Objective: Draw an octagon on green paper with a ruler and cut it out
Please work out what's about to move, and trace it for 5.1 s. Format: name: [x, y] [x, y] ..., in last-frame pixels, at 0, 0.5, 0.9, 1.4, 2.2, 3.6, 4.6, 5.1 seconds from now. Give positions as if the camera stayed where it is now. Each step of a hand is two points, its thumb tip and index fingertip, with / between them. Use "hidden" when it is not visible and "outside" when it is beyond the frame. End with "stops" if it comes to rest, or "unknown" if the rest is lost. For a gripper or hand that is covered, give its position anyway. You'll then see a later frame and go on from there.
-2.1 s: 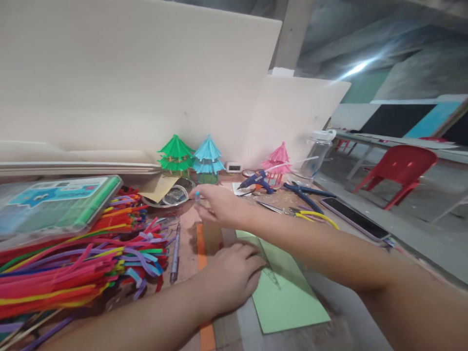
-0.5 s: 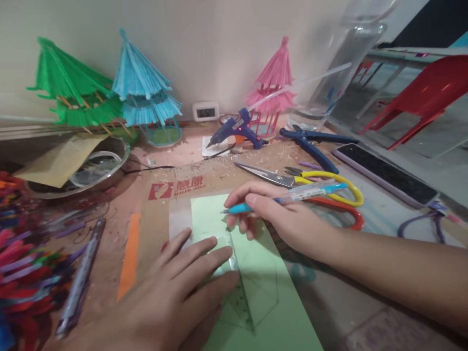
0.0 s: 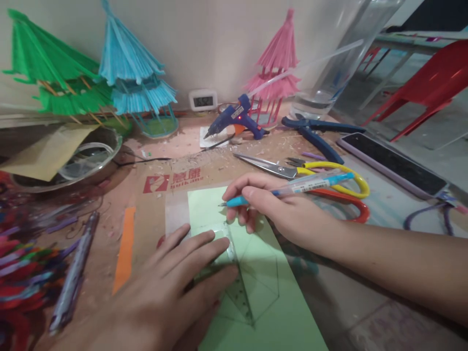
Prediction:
blue mechanical pencil: [288, 190] [291, 190] [291, 191] [291, 191] [291, 191] [300, 195] [297, 199] [296, 198]
left hand: [194, 293]/[235, 272] [190, 296]/[237, 287] [191, 294]/[237, 285] stops
right hand: [233, 190]/[226, 200] [234, 191]/[228, 202] [235, 191]/[229, 202] [233, 192]/[228, 203] [234, 193]/[228, 203] [235, 214]/[248, 223] [232, 217]/[250, 225] [231, 218]/[247, 226]

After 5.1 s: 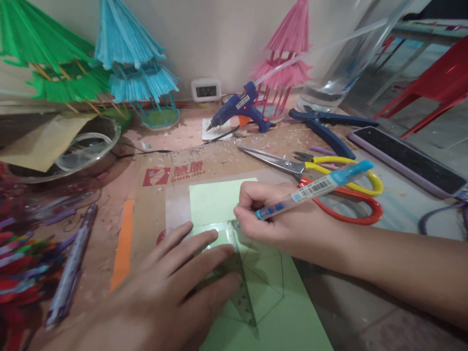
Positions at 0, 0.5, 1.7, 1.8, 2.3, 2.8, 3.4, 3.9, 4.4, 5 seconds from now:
blue mechanical pencil: [306, 193] [304, 192] [305, 193] [304, 193] [304, 192] [304, 193] [303, 192] [303, 192] [288, 210] [254, 216]
green paper sheet: [250, 276] [250, 276] [250, 276] [250, 276] [250, 276] [250, 276] [250, 276] [250, 276] [249, 286] [248, 291]
clear triangle ruler: [233, 273] [234, 274] [231, 276] [230, 276] [229, 276] [228, 276] [228, 276] [228, 276] [215, 323] hidden
left hand: [197, 284]/[243, 283] [198, 286]/[242, 284] [194, 290]/[242, 289] [194, 291]/[241, 288] [193, 293]/[239, 288] [194, 291]/[240, 288] [195, 289]/[239, 287] [196, 289]/[240, 286] [222, 315]/[229, 299] [206, 345]/[233, 316]
right hand: [235, 214]/[252, 222] [235, 213]/[252, 222] [235, 213]/[251, 223] [236, 213]/[251, 223] [236, 214]/[251, 223] [236, 212]/[250, 223] [235, 213]/[251, 223] [235, 211]/[251, 222] [234, 193]/[225, 188] [226, 211]/[219, 193]

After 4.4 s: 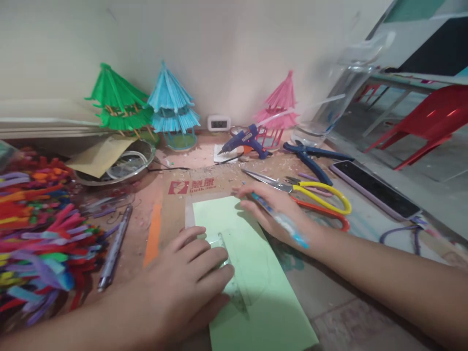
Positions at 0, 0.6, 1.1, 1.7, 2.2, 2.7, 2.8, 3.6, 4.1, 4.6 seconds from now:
blue mechanical pencil: [278, 217] [254, 222] [249, 224] [257, 224] [267, 196] [262, 202] [262, 207] [256, 231] stops
green paper sheet: [247, 273] [247, 279] [247, 283] [239, 272] [222, 213] [217, 225] [220, 234] [230, 280] [229, 272] [229, 271]
clear triangle ruler: [227, 272] [233, 316] [233, 321] [230, 283] [218, 237] [218, 237] [214, 247] [215, 277] [222, 267] [222, 262]
left hand: [228, 285]/[233, 278] [217, 299]/[236, 284] [212, 304]/[237, 295] [223, 266]/[230, 236] [231, 329]/[248, 296] outside [195, 277]/[207, 259] [221, 282]/[223, 254] [219, 264]/[223, 259] [220, 260]/[225, 258]
right hand: [239, 202]/[233, 199] [232, 217]/[228, 202] [228, 220]/[223, 203] [237, 204]/[232, 199] [256, 187]/[253, 177] [252, 192]/[247, 183] [248, 195]/[244, 187] [248, 209]/[240, 205] stops

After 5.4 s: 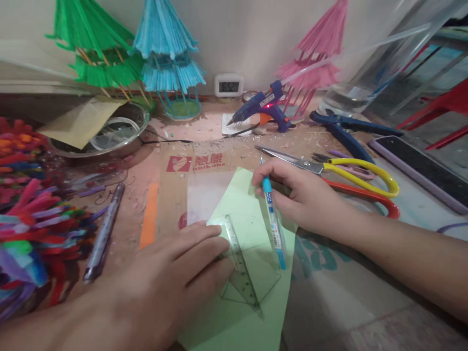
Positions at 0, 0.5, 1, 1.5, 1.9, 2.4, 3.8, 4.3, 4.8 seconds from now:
left hand: [213, 271]/[232, 273] [211, 279]/[235, 261] [203, 277]/[238, 263] [204, 276]/[240, 258] [212, 267]/[235, 247] [219, 275]/[240, 252] [227, 268]/[233, 242] [230, 267]/[230, 242] [225, 268]/[231, 242]

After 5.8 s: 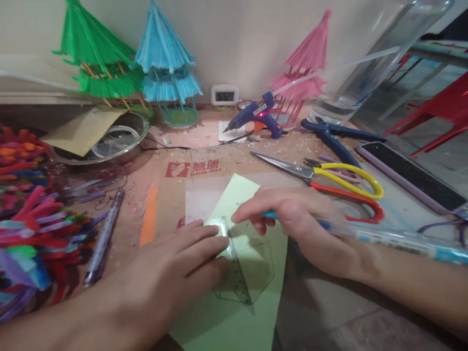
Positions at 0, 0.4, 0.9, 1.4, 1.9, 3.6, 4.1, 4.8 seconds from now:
blue mechanical pencil: [351, 232] [296, 204] [292, 204] [291, 204] [290, 204] [290, 206] [290, 205] [287, 195]
clear triangle ruler: [230, 260] [228, 262] [227, 262] [228, 262] [227, 262] [224, 268] [223, 267] [221, 265]
left hand: [226, 255]/[234, 247] [206, 256]/[230, 275] [212, 263]/[231, 282] [199, 262]/[226, 275] [211, 259]/[230, 276] [196, 283]/[209, 285] unknown
right hand: [256, 206]/[237, 221] [238, 218]/[248, 222] [236, 218]/[244, 221] [236, 218]/[245, 221] [235, 218]/[245, 221] [236, 218]/[246, 221] [235, 217]/[245, 222] [251, 184]/[251, 174]

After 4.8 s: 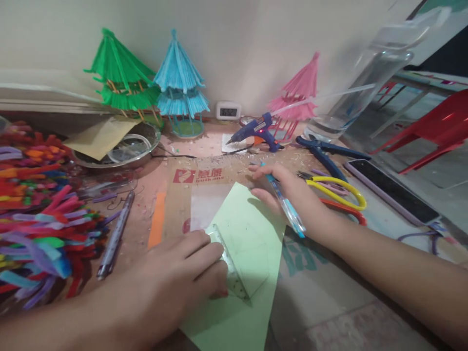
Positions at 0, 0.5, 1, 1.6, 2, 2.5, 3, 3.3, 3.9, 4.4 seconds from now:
blue mechanical pencil: [284, 203] [280, 213] [293, 227] [296, 215] [290, 219] [275, 227] [270, 226] [269, 221] [291, 234] [298, 229]
green paper sheet: [237, 265] [237, 268] [238, 252] [246, 266] [248, 266] [248, 264] [248, 257] [245, 249] [246, 264] [248, 264]
clear triangle ruler: [224, 263] [227, 264] [218, 258] [225, 270] [226, 264] [226, 263] [227, 259] [226, 252] [235, 268] [235, 263]
left hand: [217, 271]/[214, 286] [238, 311]/[219, 275] [226, 283]/[211, 272] [232, 282]/[224, 267] [228, 305]/[228, 254] [225, 297]/[227, 252] [213, 291]/[229, 240] [214, 277]/[226, 235] [217, 265]/[234, 247] [220, 269]/[236, 270]
right hand: [253, 192]/[252, 183] [253, 196]/[255, 188] [265, 196]/[260, 195] [248, 201]/[246, 204] [248, 208]/[243, 199] [254, 209]/[251, 209] [264, 206]/[251, 207] [265, 204]/[249, 203] [255, 207]/[259, 208] [245, 212]/[248, 217]

